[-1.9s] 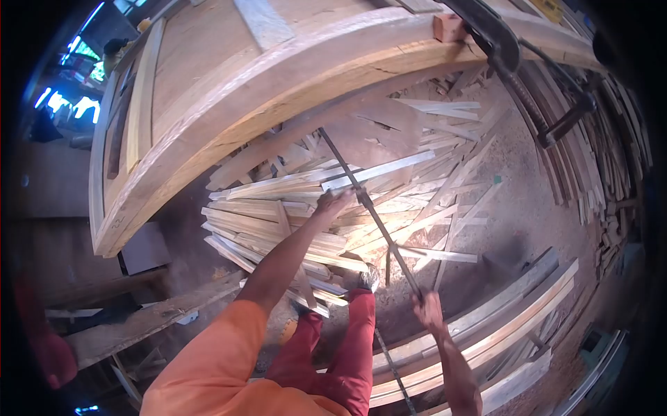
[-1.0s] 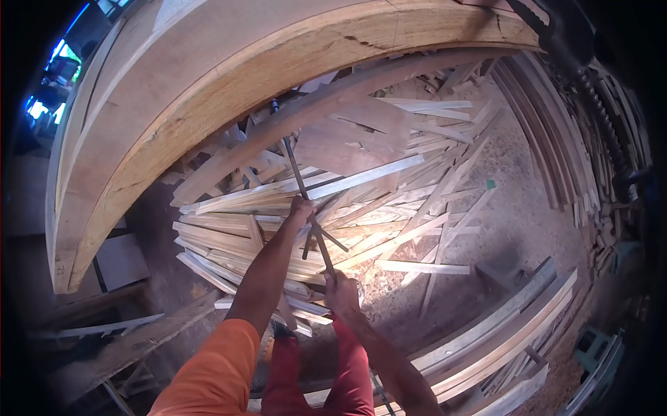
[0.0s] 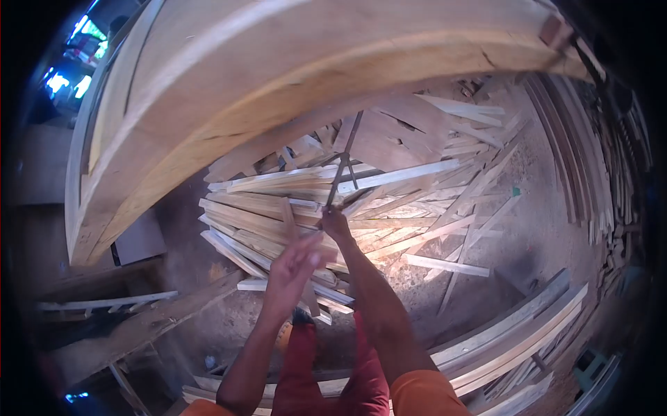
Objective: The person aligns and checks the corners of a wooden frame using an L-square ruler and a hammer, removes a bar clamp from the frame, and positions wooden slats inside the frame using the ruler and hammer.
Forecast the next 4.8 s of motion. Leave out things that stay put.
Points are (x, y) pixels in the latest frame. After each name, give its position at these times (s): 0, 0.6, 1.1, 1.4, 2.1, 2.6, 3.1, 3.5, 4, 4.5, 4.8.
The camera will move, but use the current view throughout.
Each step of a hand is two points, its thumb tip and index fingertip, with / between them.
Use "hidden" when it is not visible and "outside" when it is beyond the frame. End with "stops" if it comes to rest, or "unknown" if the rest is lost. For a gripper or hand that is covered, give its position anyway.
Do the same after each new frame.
long metal bar clamp: (345, 159) (301, 197) stops
metal L-square ruler: hidden (114, 64) (114, 64) (114, 64) (114, 64) (114, 64) (102, 47) hidden (23, 191) (44, 208) (69, 220)
left hand: (321, 251)/(320, 233) (46, 322)/(45, 292) (79, 170)/(73, 166) (49, 178)/(41, 178) (50, 180)/(47, 184) (84, 86)/(74, 89) (93, 47)/(89, 46) unknown
right hand: (322, 211)/(325, 218) (386, 389)/(385, 381) outside unknown

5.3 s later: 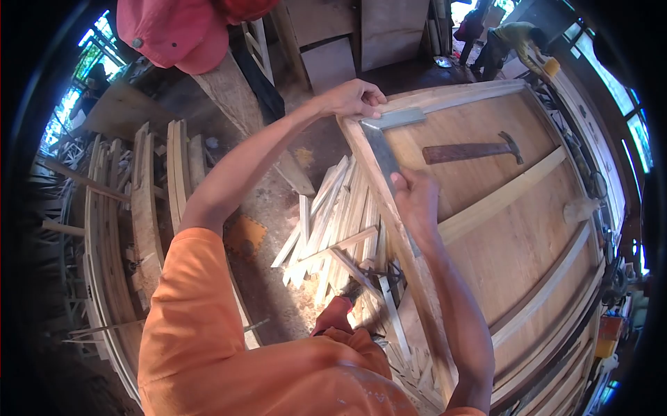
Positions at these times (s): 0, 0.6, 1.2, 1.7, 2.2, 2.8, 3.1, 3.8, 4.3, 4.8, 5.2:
metal L-square ruler: (380, 149) (385, 151) (390, 168) (386, 164) (390, 157) (383, 139) (383, 140) (388, 161) (389, 162) (392, 166) (392, 167)
claw hammer with wooden handle: (474, 151) (474, 151) (474, 151) (474, 151) (474, 151) (474, 151) (474, 151) (474, 151) (473, 152) (482, 151) (537, 225)
left hand: (379, 115)/(385, 101) (393, 120)/(389, 101) (399, 128)/(395, 116) (399, 124)/(393, 98) (393, 120)/(391, 87) (385, 118)/(381, 85) (385, 116)/(382, 91) (391, 122)/(389, 102) (390, 124)/(395, 110) (397, 127)/(395, 117) (399, 126)/(396, 116)
right hand: (397, 174)/(402, 167) (400, 170)/(404, 163) (419, 166)/(420, 176) (525, 212)/(522, 211) (521, 210)/(516, 211) (515, 208)/(513, 213) (516, 210)/(513, 215) (505, 153)/(508, 153) (462, 130)/(482, 140) (485, 133)/(492, 149) (542, 208)/(533, 206)

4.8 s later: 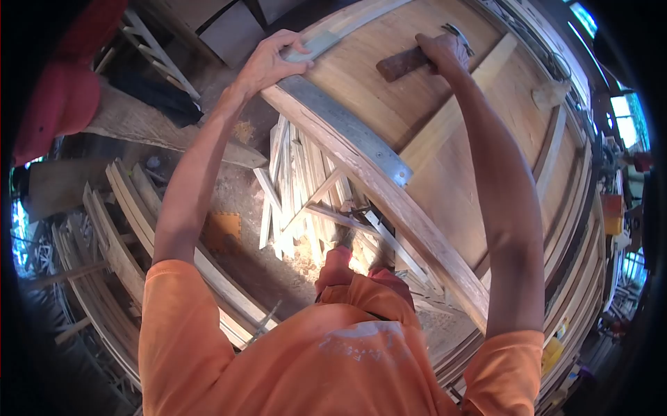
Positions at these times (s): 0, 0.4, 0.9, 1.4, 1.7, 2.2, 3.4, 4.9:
metal L-square ruler: (323, 107) (322, 107) (330, 104) (339, 99) (343, 99) (344, 99) (331, 117) (337, 115)
claw hammer with wooden handle: (422, 55) (520, 125) (396, 296) (304, 338) (394, 279) (351, 302) (448, 251) (382, 305)
left hand: (311, 63)/(305, 53) (313, 61)/(306, 51) (310, 62)/(301, 52) (309, 66)/(302, 52) (308, 63)/(302, 47) (308, 64)/(303, 48) (299, 83)/(293, 65) (292, 89)/(292, 65)
right hand: (419, 35)/(433, 49) (524, 106)/(509, 103) (411, 325)/(436, 304) (308, 357)/(340, 340) (381, 311)/(417, 310) (323, 333)/(357, 321) (438, 293)/(457, 282) (381, 339)/(387, 330)

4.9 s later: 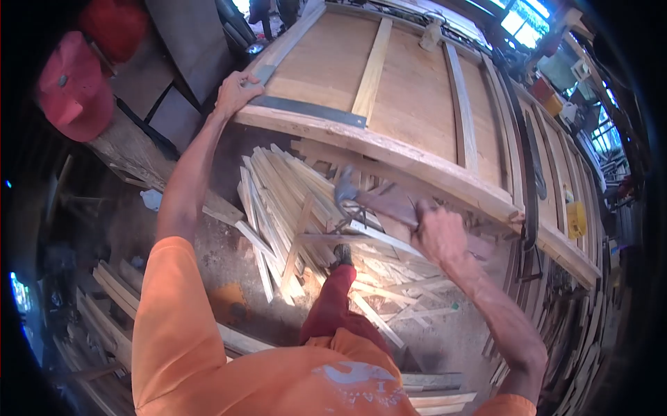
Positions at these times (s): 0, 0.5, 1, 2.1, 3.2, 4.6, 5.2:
metal L-square ruler: (294, 107) (295, 106) (296, 105) (269, 94) (262, 99) stops
claw hammer with wooden handle: (398, 210) (365, 292) (432, 186) (411, 278) (420, 306) (409, 162) (397, 142)
left hand: (261, 87)/(255, 76) (262, 87)/(256, 77) (264, 91)/(258, 81) (335, 105)/(340, 101) (139, 165)/(116, 183) (125, 135)/(99, 157) (123, 135)/(97, 156)
right hand: (416, 232)/(415, 220) (409, 240)/(413, 232) (414, 237)/(418, 228) (423, 286)/(428, 276) (424, 321)/(428, 322) (416, 146)/(396, 154) (397, 124)/(382, 132)

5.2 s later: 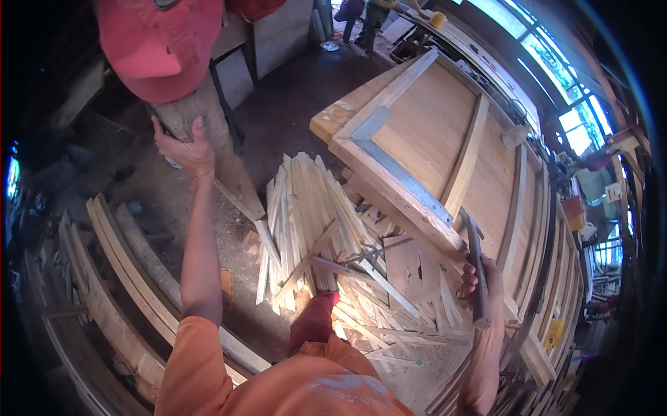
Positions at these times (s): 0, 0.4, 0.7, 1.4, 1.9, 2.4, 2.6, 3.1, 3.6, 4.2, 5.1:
metal L-square ruler: (382, 159) (401, 173) (389, 168) (386, 169) (382, 167) (386, 166) (387, 167) (407, 185) (381, 157) stops
claw hammer with wooden handle: (477, 265) (480, 273) (491, 287) (502, 284) (481, 276) (498, 285) (506, 287) (512, 301) (524, 324) (486, 339) (489, 351)
left hand: (204, 113)/(154, 117) (396, 125)/(367, 90) (393, 132)/(376, 100) (393, 133)/(377, 102) (394, 133)/(380, 105) (382, 132)/(376, 107) (381, 134)/(377, 119) (423, 190)/(428, 181) (411, 229)/(405, 207) (195, 120)/(154, 122) (332, 136)/(301, 118)
right hand: (485, 250)/(470, 250) (486, 269)/(476, 270) (497, 280)/(488, 283) (499, 275)/(489, 276) (490, 275)/(481, 278) (503, 291)/(486, 286) (512, 294)/(495, 286) (515, 315)/(498, 306) (509, 336)/(511, 324) (468, 337)/(471, 334) (469, 363)/(471, 359)

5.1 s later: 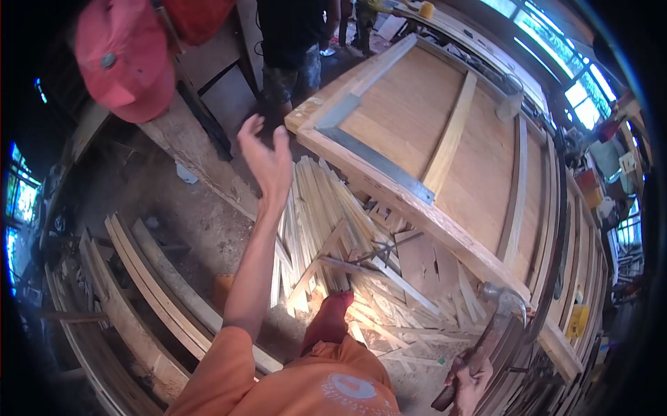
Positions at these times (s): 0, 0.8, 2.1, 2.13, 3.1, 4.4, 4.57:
metal L-square ruler: (354, 147) (359, 162) (364, 168) (367, 167) (446, 169) stops
claw hammer with wooden handle: (485, 343) (499, 276) (514, 256) (515, 256) (515, 183) (500, 160) (507, 163)
left hand: (280, 126)/(252, 116) (365, 110)/(352, 93) (375, 110)/(363, 90) (379, 110)/(366, 89) (512, 242)/(504, 217) (484, 230)/(484, 206) (488, 232)/(488, 206)
right hand: (459, 358)/(463, 353) (481, 295)/(482, 290) (510, 281)/(509, 276) (511, 281)/(509, 276) (554, 231)/(549, 216) (544, 266)/(554, 253) (542, 266)/(552, 257)

